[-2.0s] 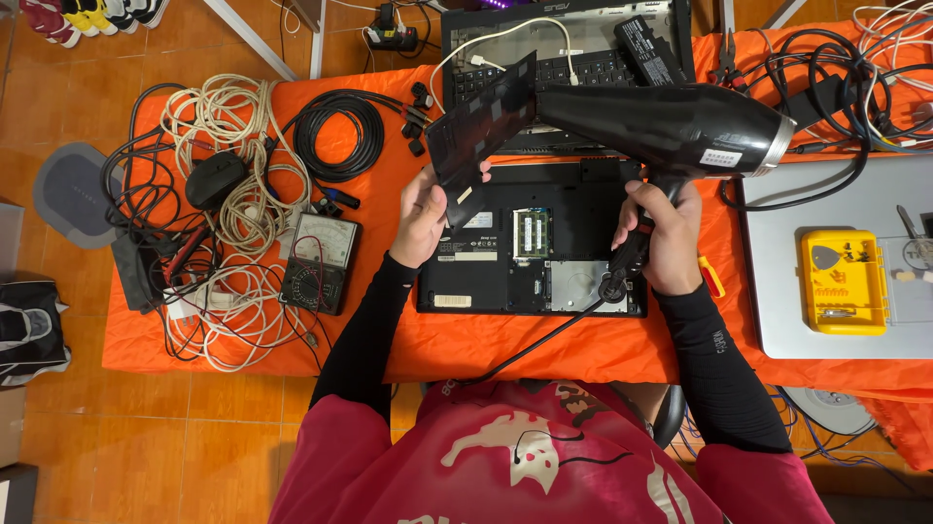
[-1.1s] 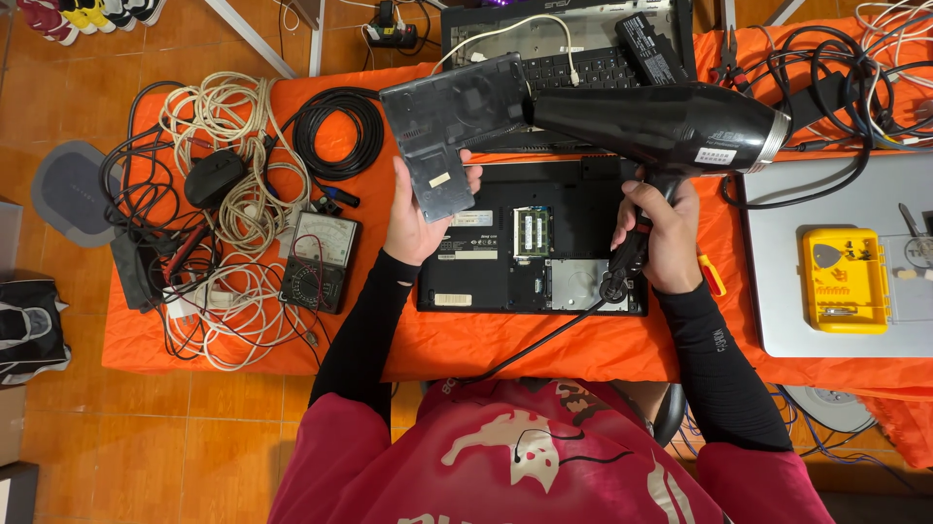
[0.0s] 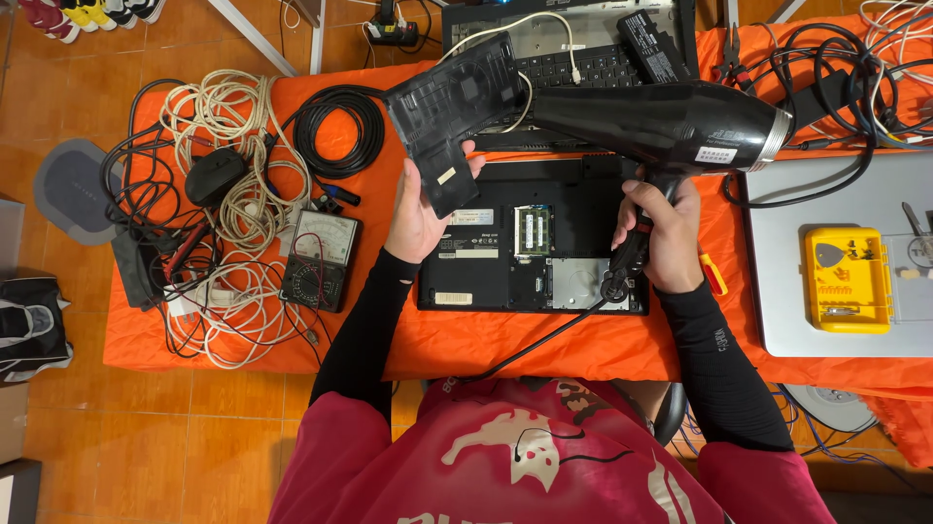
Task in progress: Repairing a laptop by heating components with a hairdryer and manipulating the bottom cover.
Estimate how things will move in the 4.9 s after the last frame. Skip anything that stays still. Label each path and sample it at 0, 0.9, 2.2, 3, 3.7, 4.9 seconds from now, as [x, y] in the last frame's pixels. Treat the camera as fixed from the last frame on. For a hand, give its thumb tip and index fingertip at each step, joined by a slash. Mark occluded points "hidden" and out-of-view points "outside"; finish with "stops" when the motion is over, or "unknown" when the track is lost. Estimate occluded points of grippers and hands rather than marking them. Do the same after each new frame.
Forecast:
black hairdryer: [671, 125] [671, 127] [673, 125] [886, 190] [884, 227] [835, 242]
black laptop bottom cover panel: [450, 114] [466, 118] [487, 128] [595, 27] [610, 51] [610, 51]
left hand: [402, 161]/[450, 140] [416, 168]/[460, 146] [457, 190]/[483, 150] [568, 51]/[554, 27] [552, 205]/[544, 157] [527, 266]/[485, 220]
right hand: [631, 184]/[633, 182] [633, 184]/[634, 181] [634, 191]/[636, 182] [803, 243]/[790, 250] [809, 273]/[808, 261] [798, 290]/[810, 278]

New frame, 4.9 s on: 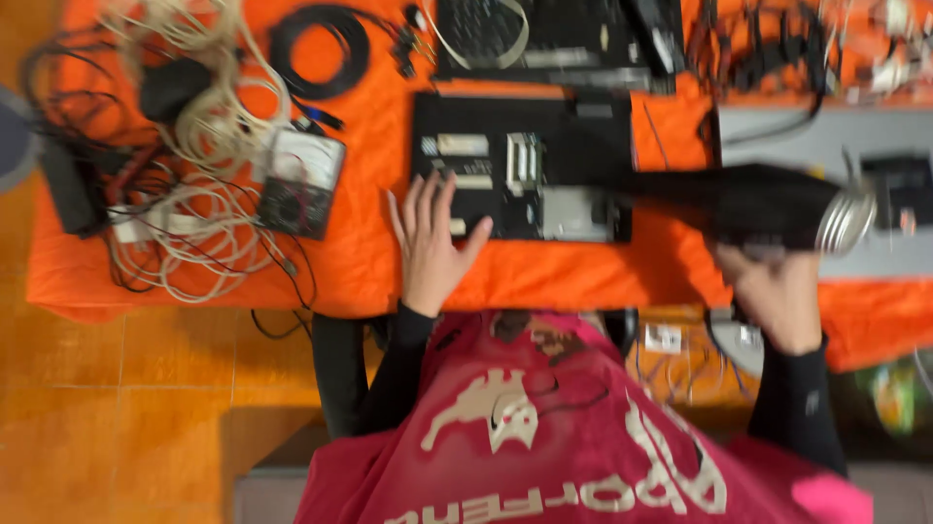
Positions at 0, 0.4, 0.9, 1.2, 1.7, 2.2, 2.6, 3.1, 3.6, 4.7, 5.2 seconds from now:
black hairdryer: [744, 204] [750, 215] [756, 227] [755, 235] [749, 234] [751, 231] [745, 226] [745, 223] [740, 217] stops
left hand: [489, 227]/[450, 179] [504, 241]/[453, 182] [504, 243]/[458, 183] [504, 243]/[460, 186] [505, 244]/[464, 187] stops
right hand: [716, 245]/[724, 235] [721, 254]/[731, 236] [723, 264]/[729, 244] [722, 268]/[731, 247] [719, 273]/[725, 245] [720, 270]/[727, 243] [716, 263]/[727, 232] [712, 259]/[723, 230] [713, 253]/[722, 228] [707, 247]/[718, 215] [711, 247]/[719, 218]

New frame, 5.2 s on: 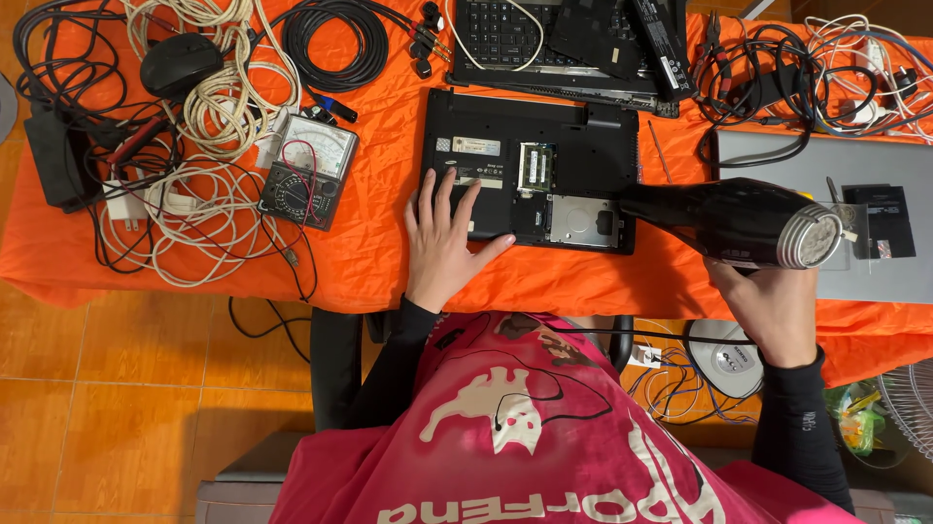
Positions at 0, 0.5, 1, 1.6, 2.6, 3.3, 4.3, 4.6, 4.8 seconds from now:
black hairdryer: [735, 221] [734, 220] [739, 224] [733, 240] [708, 232] [689, 225] [645, 233] [640, 235] [635, 235]
right hand: [710, 253]/[719, 225] [709, 253]/[716, 226] [712, 259]/[719, 235] [708, 278]/[715, 246] [685, 264]/[696, 224] [670, 258]/[673, 218] [636, 267]/[633, 232] [628, 267]/[627, 233] [625, 268]/[624, 236]

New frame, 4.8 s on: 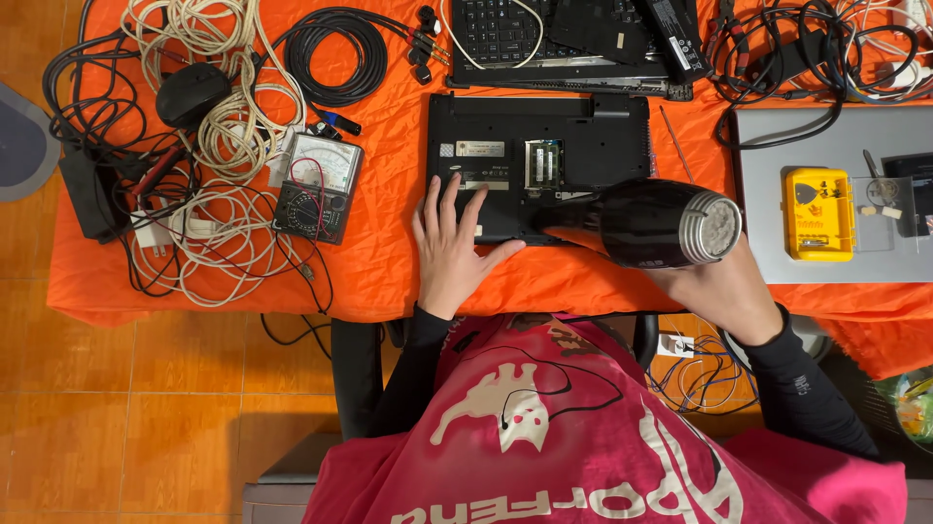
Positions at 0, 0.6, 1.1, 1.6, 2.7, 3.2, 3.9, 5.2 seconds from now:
black hairdryer: [644, 223] [617, 215] [611, 208] [610, 196] [613, 168] [632, 152] [613, 140] [615, 147]
right hand: [637, 257]/[633, 225] [611, 251]/[609, 215] [607, 246]/[607, 209] [609, 235]/[608, 203] [618, 214]/[616, 184] [628, 194]/[624, 162] [617, 188]/[619, 168] [617, 196]/[626, 184]

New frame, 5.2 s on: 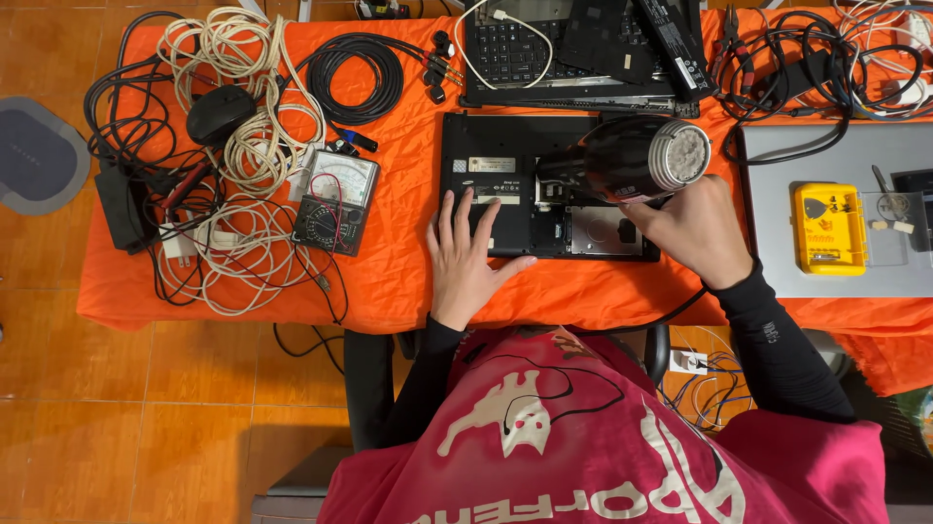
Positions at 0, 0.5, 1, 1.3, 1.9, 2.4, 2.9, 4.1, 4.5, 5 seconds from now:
black hairdryer: [627, 159] [646, 164] [661, 184] [681, 202] [764, 221] [785, 240] [779, 218] [758, 249] [752, 250] [724, 257]
right hand: [630, 206]/[639, 194] [639, 209]/[645, 185] [648, 224]/[650, 191] [667, 239]/[664, 204] [736, 249]/[754, 220] [756, 269]/[775, 233] [753, 248]/[769, 217] [741, 282]/[751, 244] [733, 282]/[744, 244] [710, 299]/[715, 244]

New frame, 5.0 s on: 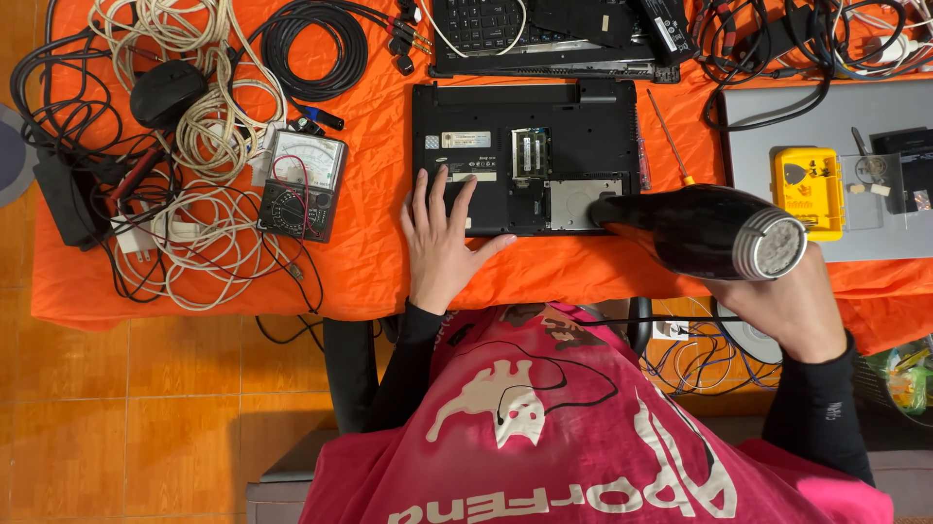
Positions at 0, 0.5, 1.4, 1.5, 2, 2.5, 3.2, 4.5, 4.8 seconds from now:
black hairdryer: [703, 230] [678, 228] [657, 223] [657, 220] [646, 212] [635, 208] [615, 212] [639, 146] [621, 137]
left hand: [512, 238]/[470, 179] [512, 239]/[470, 178] [512, 240]/[470, 179] [511, 240]/[470, 179] [512, 240]/[470, 180] [511, 241]/[471, 182] [512, 242]/[470, 183] [456, 249]/[395, 184] [455, 253]/[398, 187]
right hand: [687, 272]/[693, 217] [674, 261]/[679, 218] [653, 257]/[655, 218] [651, 255]/[652, 216] [635, 245]/[627, 209] [635, 243]/[634, 207] [619, 246]/[622, 215] [615, 191]/[622, 158] [605, 178]/[610, 148]

